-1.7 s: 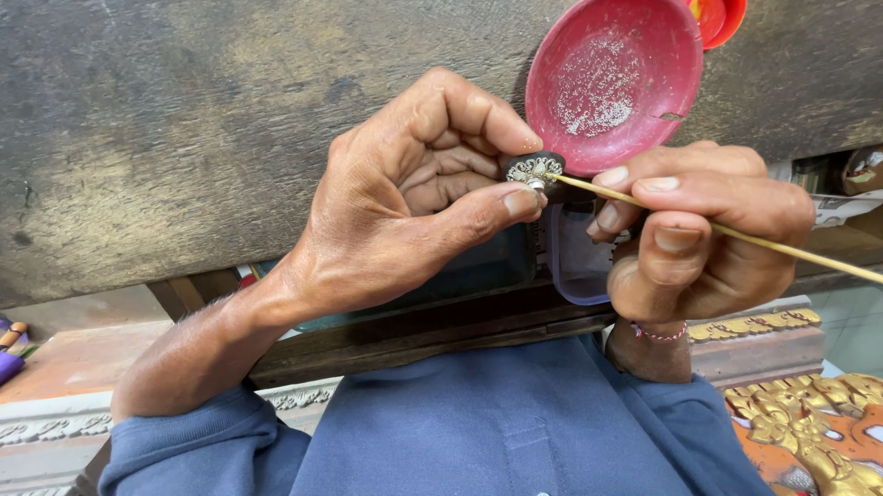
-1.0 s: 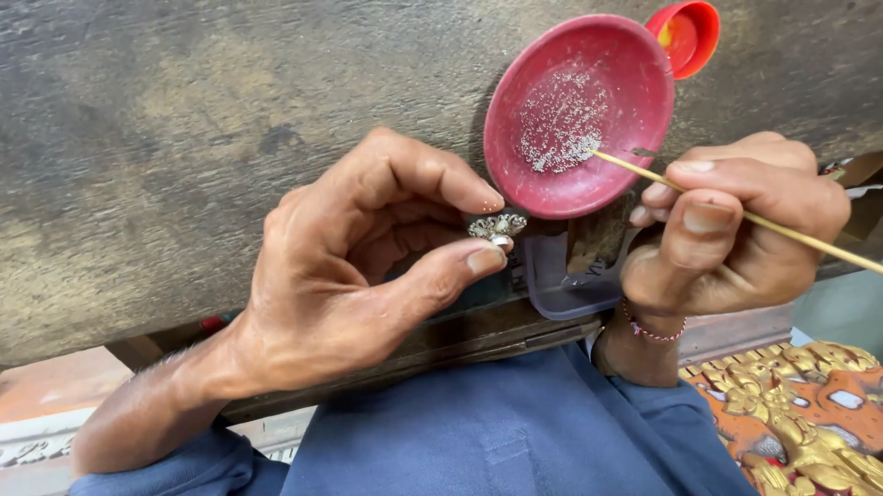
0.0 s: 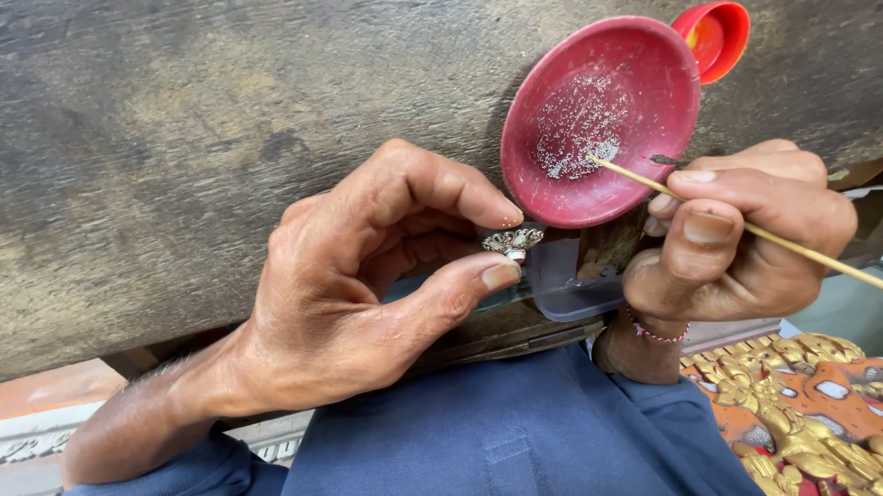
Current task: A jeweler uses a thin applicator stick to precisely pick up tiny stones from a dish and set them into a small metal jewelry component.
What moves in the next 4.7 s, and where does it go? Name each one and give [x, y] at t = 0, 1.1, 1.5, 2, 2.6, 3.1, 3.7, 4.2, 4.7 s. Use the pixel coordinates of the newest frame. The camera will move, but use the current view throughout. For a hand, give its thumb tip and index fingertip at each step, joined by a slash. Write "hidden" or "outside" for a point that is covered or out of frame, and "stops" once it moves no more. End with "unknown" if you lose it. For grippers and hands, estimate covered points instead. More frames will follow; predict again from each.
small silver filigree jewelry piece on dark base: [513, 241] [510, 239] [510, 240] [509, 239] [508, 249] [521, 277] stops
thin wooden applicator stick: [745, 225] [736, 220] [736, 221] [736, 219] [749, 289] [732, 349] [719, 345] [712, 329] [718, 333]
left hand: [507, 272]/[504, 213] [502, 269]/[500, 214] [501, 270]/[500, 212] [503, 269]/[498, 213] [505, 286]/[498, 225] [520, 303]/[516, 257] [513, 303]/[509, 253] stops
right hand: [715, 198]/[689, 184] [713, 193]/[693, 183] [712, 192]/[683, 179] [715, 192]/[691, 183] [752, 289]/[719, 244] [715, 351]/[683, 288] [689, 349]/[660, 283] [680, 327]/[657, 271] [682, 335]/[659, 272]

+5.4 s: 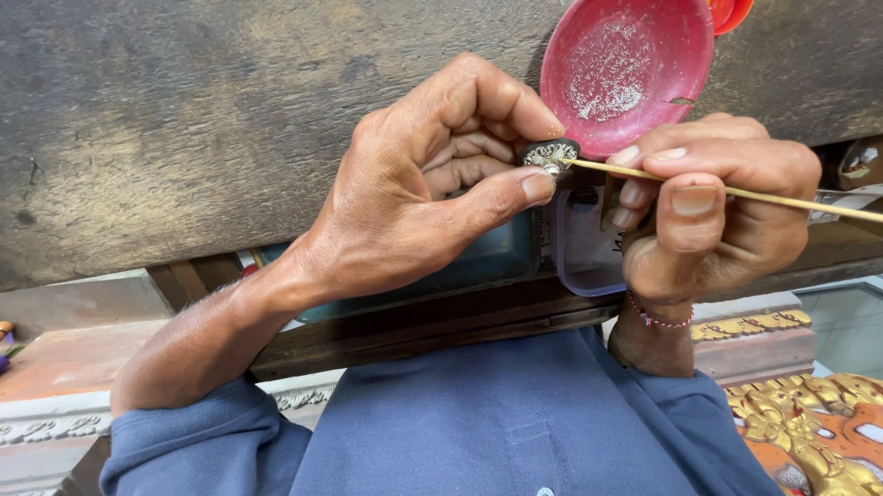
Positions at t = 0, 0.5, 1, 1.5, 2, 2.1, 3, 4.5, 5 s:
small silver filigree jewelry piece on dark base: [550, 156] [553, 154] [554, 154] [554, 154] [553, 153] [554, 152] [552, 151] [556, 157] [546, 137]
thin wooden applicator stick: [726, 190] [733, 193] [742, 195] [739, 197] [734, 195] [735, 194] [737, 198] [747, 186] [734, 196]
left hand: [548, 184]/[548, 131] [550, 184]/[547, 129] [552, 185]/[546, 124] [551, 179]/[549, 121] [551, 178]/[552, 119] [550, 180]/[551, 121] [551, 182]/[544, 124] [551, 185]/[566, 127] [547, 168]/[546, 110]
right hand: [697, 176]/[677, 160] [705, 175]/[678, 162] [718, 180]/[686, 164] [708, 180]/[684, 167] [702, 177]/[674, 165] [700, 175]/[673, 163] [702, 178]/[687, 163] [705, 167]/[687, 148] [702, 181]/[692, 163]

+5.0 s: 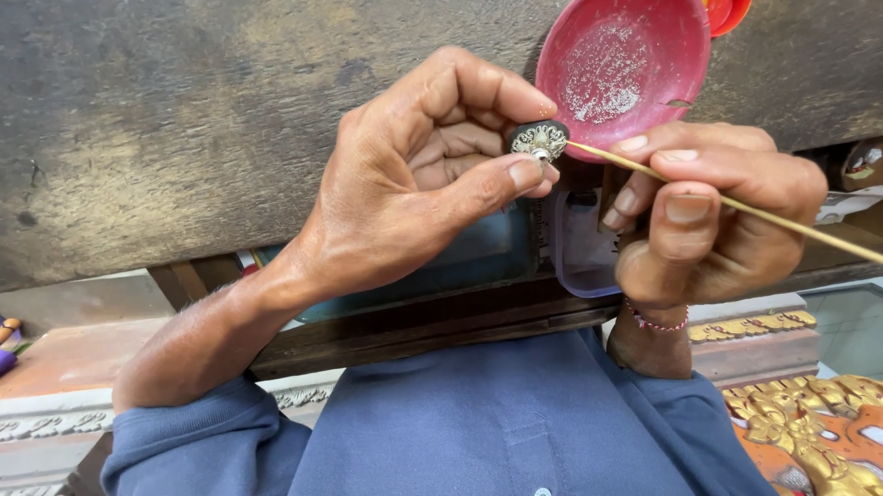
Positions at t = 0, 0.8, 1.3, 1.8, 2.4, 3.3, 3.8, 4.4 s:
thin wooden applicator stick: [726, 201] [703, 209] stops
right hand: [693, 186]/[685, 166] [661, 193]/[658, 169] [660, 191]/[660, 169] [660, 190]/[664, 171] [668, 191]/[663, 171] stops

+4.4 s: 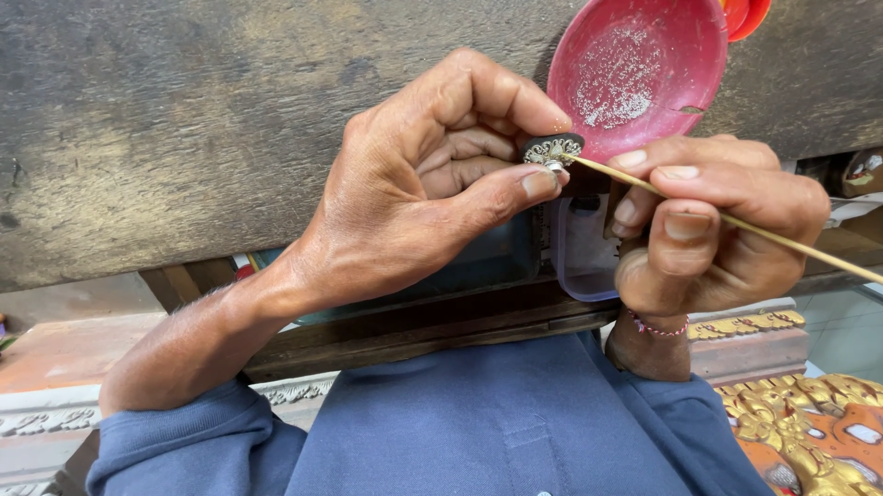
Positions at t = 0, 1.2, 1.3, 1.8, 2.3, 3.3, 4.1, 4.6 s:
small silver filigree jewelry piece on dark base: [553, 152] [552, 148] [555, 150] [556, 159] [555, 158] [562, 175] [560, 168] [559, 167]
thin wooden applicator stick: [727, 219] [729, 216] [739, 217] [754, 217] [745, 214] [759, 221] [753, 222] [750, 219]
left hand: [556, 184]/[554, 126] [553, 181]/[556, 123] [555, 183]/[556, 123] [557, 191]/[563, 131] [554, 189]/[560, 128] [558, 207]/[569, 145] [557, 197]/[568, 140] [557, 199]/[568, 138]
right hand: [690, 204]/[684, 185] [694, 201]/[677, 181] [704, 198]/[692, 181] [719, 200]/[696, 181] [710, 196]/[692, 182] [716, 195]/[704, 181] [714, 200]/[696, 186] [711, 196]/[694, 187]

